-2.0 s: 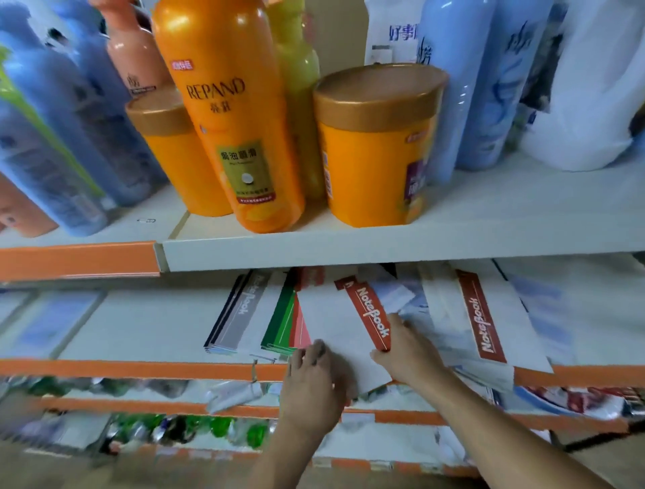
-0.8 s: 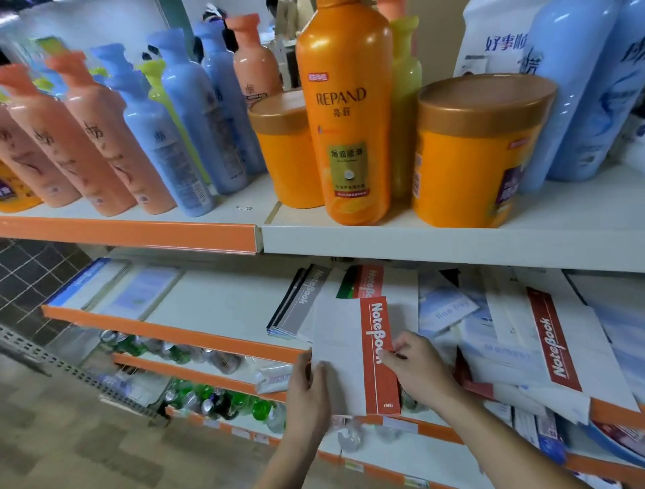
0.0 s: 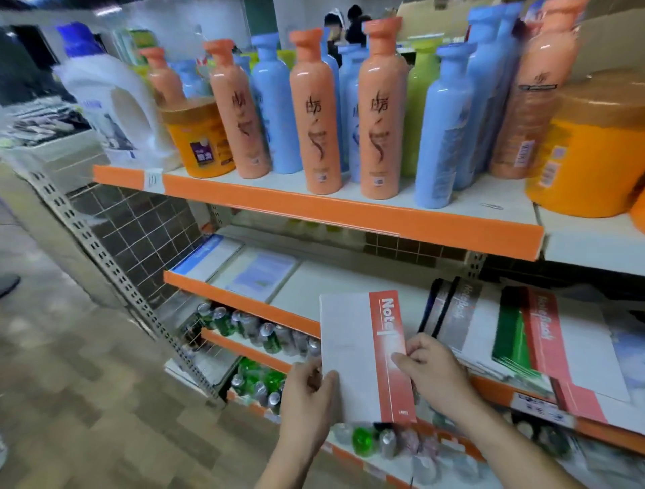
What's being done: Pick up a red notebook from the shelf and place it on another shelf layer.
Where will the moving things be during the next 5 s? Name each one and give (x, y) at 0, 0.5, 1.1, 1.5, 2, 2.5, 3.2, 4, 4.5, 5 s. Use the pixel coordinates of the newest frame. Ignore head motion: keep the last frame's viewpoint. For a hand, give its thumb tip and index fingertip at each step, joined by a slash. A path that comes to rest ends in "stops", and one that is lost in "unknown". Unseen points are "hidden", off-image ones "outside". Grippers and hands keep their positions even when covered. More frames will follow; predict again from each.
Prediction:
white notebook with dark red stripe: (366, 356) (350, 323) (285, 297) (227, 285) (214, 267) (212, 262) (218, 265) (217, 264) (221, 253) (221, 253)
left hand: (333, 372)/(336, 375) (324, 334)/(324, 323) (251, 304)/(253, 287) (182, 287)/(187, 276) (176, 272)/(185, 256) (178, 246)/(180, 239) (184, 258)/(191, 252) (181, 258)/(188, 254) (188, 240)/(198, 229) (241, 260)/(258, 240)
right hand: (393, 358)/(405, 362) (372, 315)/(383, 318) (302, 290)/(312, 292) (240, 283)/(237, 281) (228, 278)/(220, 249) (219, 269)/(224, 259) (204, 272)/(218, 255) (204, 267)/(216, 257) (212, 252)/(230, 239) (261, 273)/(287, 248)

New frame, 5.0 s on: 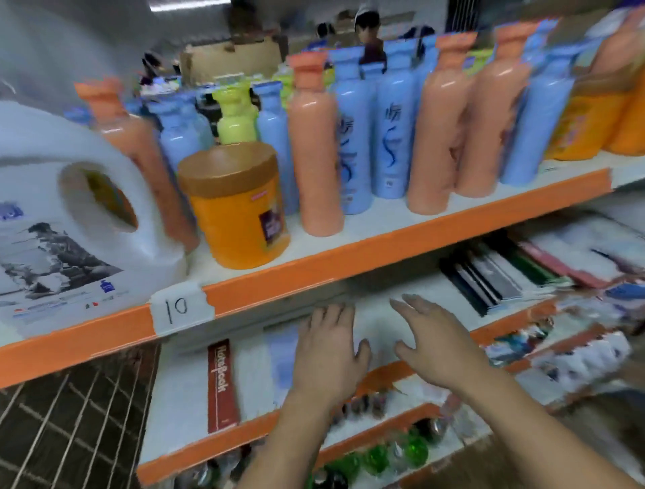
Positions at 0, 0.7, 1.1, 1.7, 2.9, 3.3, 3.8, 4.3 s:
white notebook with pink-red stripe: (559, 252) (559, 252) (559, 252) (559, 252) (564, 252) (576, 257) (584, 261) (574, 265)
left hand: (366, 337)/(352, 305) (570, 321)/(549, 286) (572, 283)/(560, 257) (596, 266)/(559, 249) (573, 262)/(565, 253) (574, 260)/(560, 244) (587, 261)/(568, 252) (575, 266)/(554, 260)
right hand: (392, 336)/(392, 292) (596, 324)/(595, 286) (599, 281)/(598, 251) (626, 260)/(614, 247) (608, 263)/(607, 262) (613, 256)/(629, 252) (613, 257)/(634, 252) (608, 247)/(596, 244)

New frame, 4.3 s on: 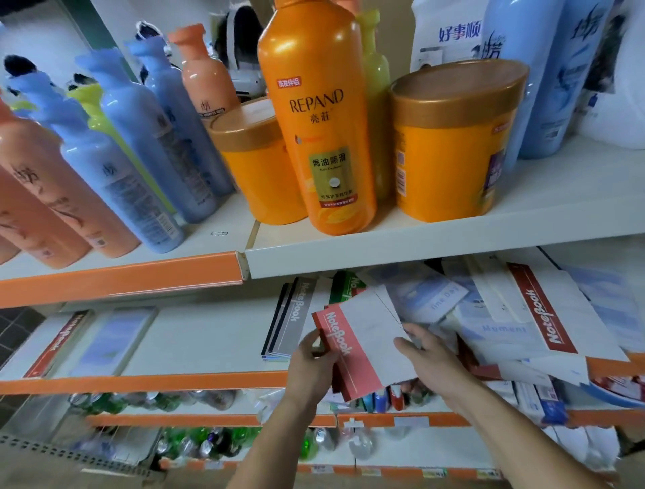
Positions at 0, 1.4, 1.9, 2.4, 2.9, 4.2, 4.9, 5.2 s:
white notebook with pink-red stripe: (363, 343) (78, 387) (52, 372) (46, 344) (54, 344) (60, 346) (61, 335) (61, 335)
left hand: (334, 348)/(330, 331) outside outside outside outside/(7, 339) (3, 360)/(15, 345) outside outside
right hand: (396, 336)/(389, 328) (85, 376)/(73, 372) (56, 369)/(55, 353) (29, 360)/(35, 347) (36, 365)/(33, 354) (37, 370)/(45, 357) (3, 348)/(29, 321) (6, 356)/(32, 320)

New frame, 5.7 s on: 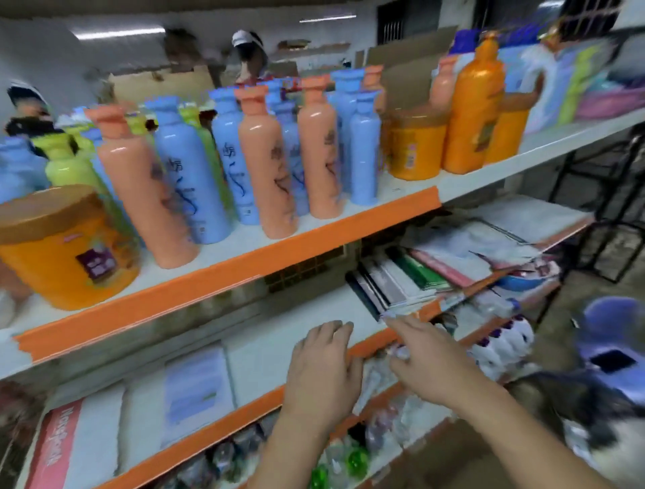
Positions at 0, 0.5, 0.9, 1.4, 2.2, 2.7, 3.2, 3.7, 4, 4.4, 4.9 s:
white notebook with pink-red stripe: (453, 264) (453, 264) (453, 264) (453, 264) (457, 263) (451, 270) (435, 251) (482, 240) (501, 234) (474, 236) (467, 248)
white notebook with dark red stripe: hidden (507, 229) (507, 229) (507, 229) (507, 229) (507, 229) (507, 229) (507, 229) (509, 228) (517, 225) (523, 227)
left hand: (359, 349)/(353, 314) (440, 330)/(432, 300) (445, 293)/(440, 269) (459, 277)/(451, 261) (465, 272)/(456, 274) (450, 274)/(447, 278) (450, 277)/(439, 266) (485, 258)/(482, 253) (500, 248)/(496, 246) (479, 251)/(474, 249) (474, 265)/(470, 260)
right hand: (386, 350)/(383, 309) (467, 336)/(467, 302) (466, 293)/(463, 272) (473, 268)/(471, 251) (483, 269)/(487, 265) (494, 268)/(493, 269) (494, 271)/(492, 272) (507, 240)/(503, 233) (524, 246)/(522, 230) (526, 231)/(517, 230) (511, 258)/(520, 274)

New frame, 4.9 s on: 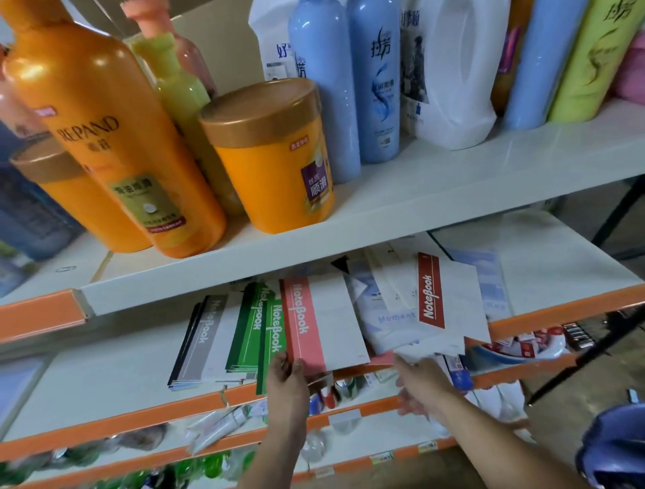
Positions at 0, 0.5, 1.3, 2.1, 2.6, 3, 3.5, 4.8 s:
white notebook with pink-red stripe: (324, 323) (337, 343) (288, 363) (165, 395) (77, 416) outside outside outside
left hand: (297, 363)/(300, 352) (308, 383)/(311, 371) (250, 406)/(254, 392) (118, 449)/(120, 422) (32, 488)/(20, 455) outside outside outside
right hand: (394, 355)/(399, 384) (393, 371)/(392, 377) (343, 390)/(337, 384) (182, 445)/(188, 411) (118, 437)/(112, 414) (12, 482)/(4, 463) outside outside

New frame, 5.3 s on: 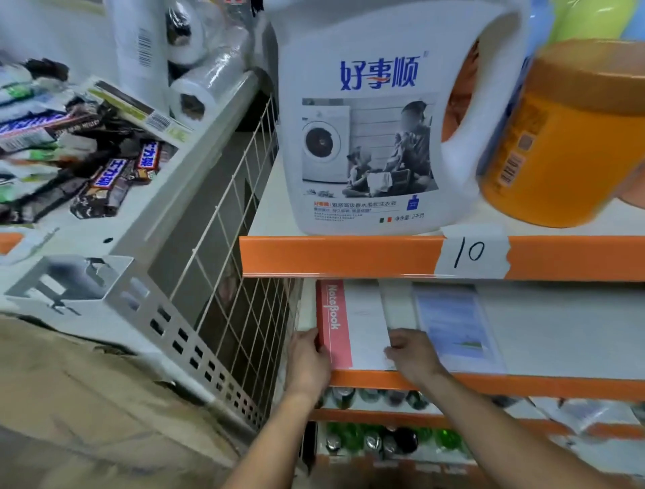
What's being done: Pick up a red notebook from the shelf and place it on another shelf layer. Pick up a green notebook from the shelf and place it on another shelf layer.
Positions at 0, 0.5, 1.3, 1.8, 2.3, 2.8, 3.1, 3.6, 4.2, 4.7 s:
left hand: (322, 344)/(322, 326) (322, 344)/(324, 325) (426, 319)/(416, 282) outside outside outside outside outside outside outside
right hand: (389, 353)/(378, 341) (388, 356)/(379, 342) (479, 323)/(480, 285) outside outside outside outside outside outside outside

